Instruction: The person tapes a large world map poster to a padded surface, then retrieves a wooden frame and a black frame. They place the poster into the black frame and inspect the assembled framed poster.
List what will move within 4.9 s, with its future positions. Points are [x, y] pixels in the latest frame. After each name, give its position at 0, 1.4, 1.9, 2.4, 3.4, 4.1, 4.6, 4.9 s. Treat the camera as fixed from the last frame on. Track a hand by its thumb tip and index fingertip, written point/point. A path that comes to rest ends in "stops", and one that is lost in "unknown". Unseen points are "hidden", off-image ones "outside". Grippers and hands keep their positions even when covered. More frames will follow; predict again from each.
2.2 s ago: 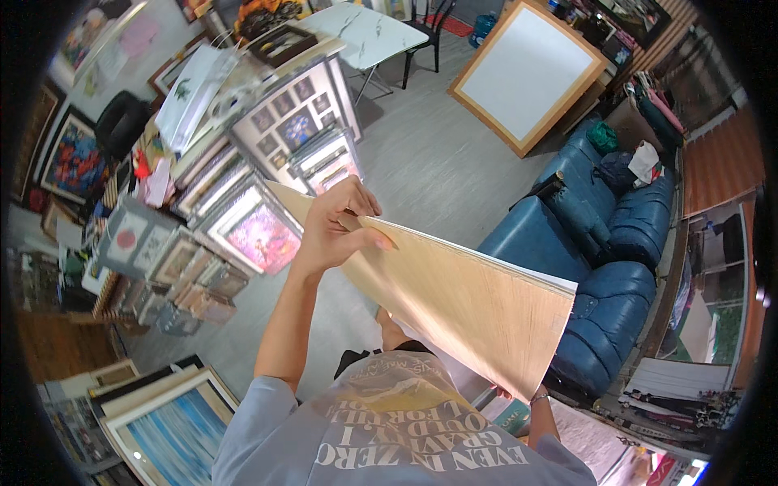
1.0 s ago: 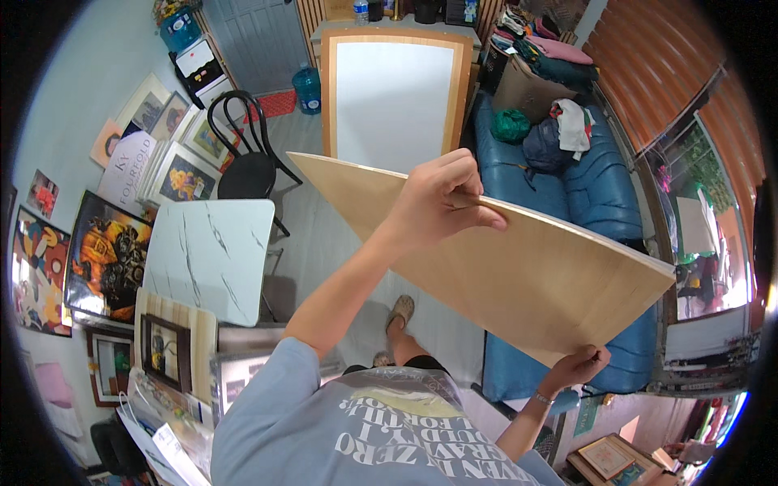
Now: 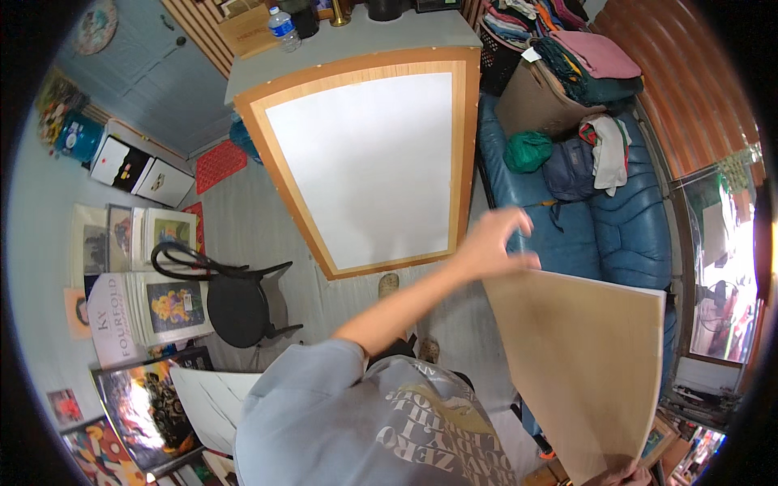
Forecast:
light plywood backing board with poster: [581, 358] hidden hidden [531, 111] [397, 188] [379, 183] [370, 181] [370, 188]
wooden frame with white panel: [374, 170] [396, 272] [388, 304] [384, 299] [381, 306] [380, 315] [374, 325] [371, 329]
left hand: [531, 249]/[514, 225] [381, 278]/[361, 275] [391, 330]/[382, 322] [387, 318]/[383, 310] [382, 312]/[377, 304] [390, 310]/[387, 301] [380, 310]/[380, 291] [378, 309]/[380, 289]

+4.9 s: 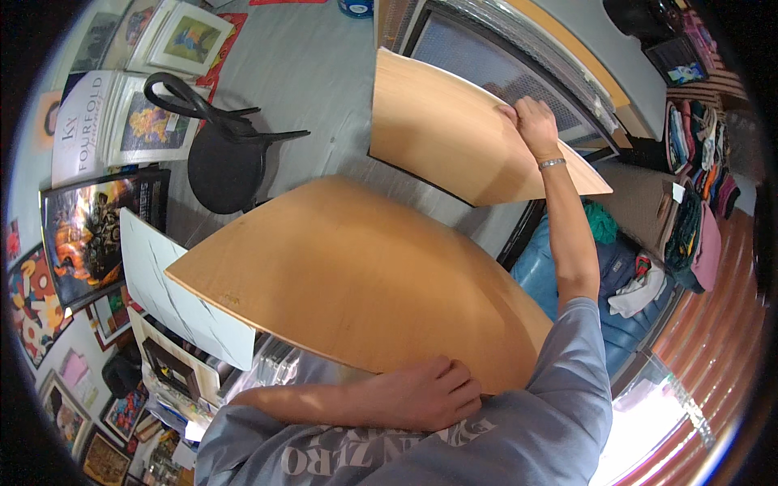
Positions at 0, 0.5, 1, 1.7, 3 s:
light plywood backing board with poster: [456, 140] [469, 131] [488, 127] stops
wooden frame with white panel: [365, 286] [406, 276] [426, 288] [523, 343] outside
left hand: [448, 406]/[463, 391] [445, 402]/[460, 387] [440, 387]/[462, 376] [467, 330]/[477, 332] outside
right hand: [499, 109]/[519, 113] [512, 94]/[526, 96] [517, 110]/[521, 104] [551, 367]/[564, 360] outside

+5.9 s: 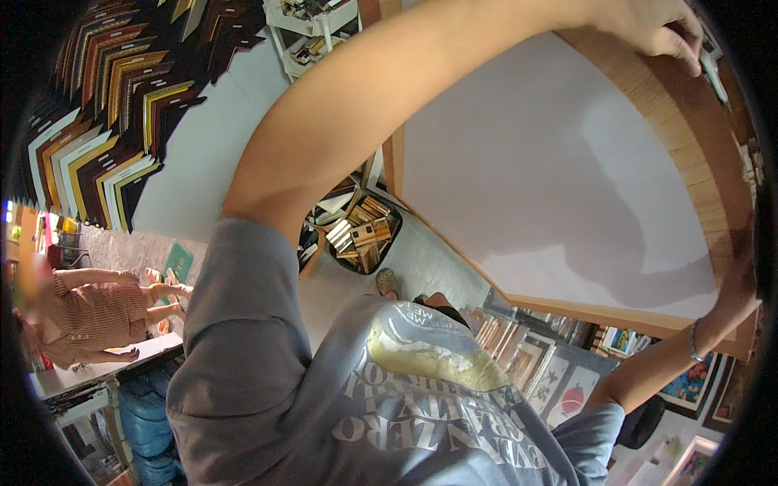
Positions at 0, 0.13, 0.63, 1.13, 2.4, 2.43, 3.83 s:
wooden frame with white panel: [553, 182] [527, 151] [509, 91] [533, 69] [447, 124] [447, 124] hidden
left hand: [686, 60]/[677, 54] [646, 41]/[638, 37] [552, 47]/[543, 42] [577, 40]/[561, 33] [418, 202]/[409, 205] [396, 229]/[387, 234] [379, 452]/[383, 445]
right hand: [746, 222]/[749, 212] [729, 191]/[730, 186] [637, 133]/[640, 141] [654, 129]/[656, 133] [543, 68]/[553, 70] [539, 61]/[550, 63] [272, 479]/[268, 474]

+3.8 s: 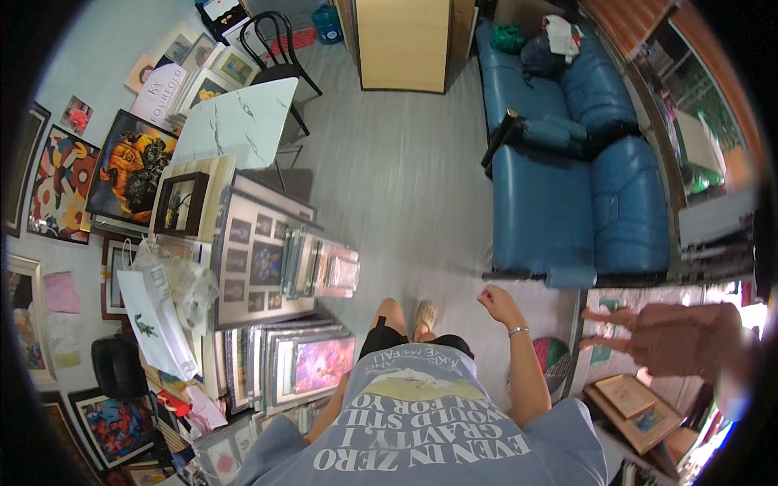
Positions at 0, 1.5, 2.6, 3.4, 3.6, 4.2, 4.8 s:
light plywood backing board with poster: [402, 39] [402, 39] [393, 48] [389, 43] [389, 36] [398, 35] outside
large black frame: [402, 39] [402, 39] [393, 48] [389, 43] [389, 36] [398, 35] outside
left hand: [359, 369]/[358, 369] [341, 49]/[336, 51] [337, 20]/[333, 21] [334, 23]/[329, 22] [344, 27]/[338, 30] [347, 31]/[343, 34] outside
right hand: [479, 298]/[484, 298] [449, 60]/[457, 57] [442, 95]/[447, 93] [439, 82]/[446, 83] [443, 61]/[448, 64] [448, 66]/[455, 70] [453, 21]/[459, 26]

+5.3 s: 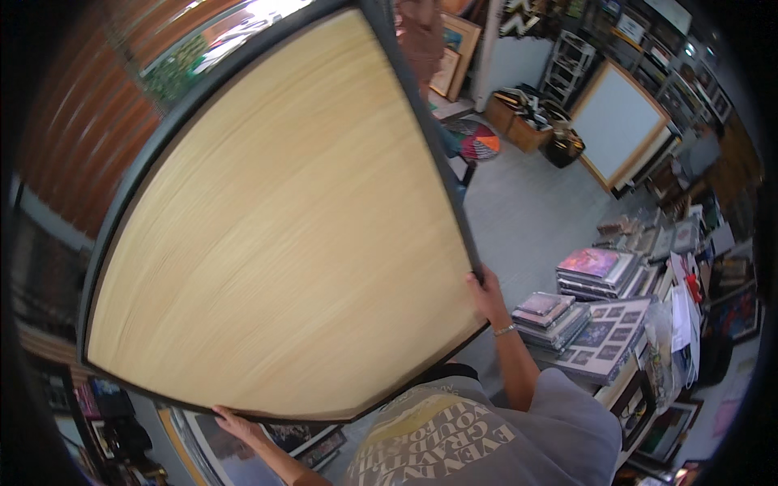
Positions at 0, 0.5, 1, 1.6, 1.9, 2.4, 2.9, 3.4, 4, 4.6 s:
light plywood backing board with poster: [298, 237] [535, 141] [611, 120] [579, 84] [549, 58] [497, 22] [454, 11] [412, 10] outside outside
large black frame: [298, 237] [535, 141] [611, 120] [579, 84] [549, 58] [497, 22] [454, 11] [412, 10] outside outside
left hand: [211, 407]/[215, 405] [424, 158]/[422, 163] [545, 98]/[542, 107] [524, 56]/[523, 62] [497, 36]/[497, 43] outside/[442, 6] outside [354, 2]/[356, 7] outside/[311, 5] outside
right hand: [464, 273]/[468, 268] [637, 263]/[633, 267] [671, 248]/[672, 264] [616, 169]/[621, 178] [592, 131]/[596, 136] [528, 73]/[531, 75] [485, 43]/[489, 44] [453, 29]/[455, 28] [397, 3]/[397, 2] outside

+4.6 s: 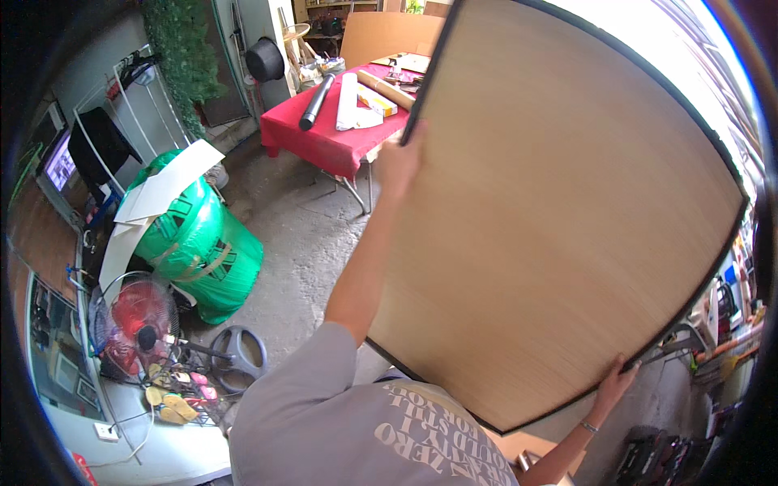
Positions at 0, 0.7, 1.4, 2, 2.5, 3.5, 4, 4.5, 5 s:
light plywood backing board with poster: [547, 225] [633, 197] [655, 174] [617, 157] [607, 160] [608, 158] [610, 166] [616, 151] hidden
large black frame: [547, 225] [633, 197] [655, 174] [617, 157] [607, 160] [608, 158] [610, 166] [616, 151] [641, 128]
left hand: [423, 123]/[412, 156] [607, 118]/[593, 129] [611, 153]/[611, 166] [575, 148]/[571, 158] [569, 138]/[563, 145] [582, 129]/[574, 132] [582, 134]/[574, 139] [597, 125]/[593, 131] [630, 111]/[634, 118]
right hand: [620, 356]/[635, 357] [696, 297]/[703, 313] [734, 217]/[739, 220] [658, 170]/[663, 176] [638, 176]/[640, 181] [634, 185]/[635, 192] [635, 189]/[638, 192] [590, 129]/[598, 134] [643, 128]/[649, 132]

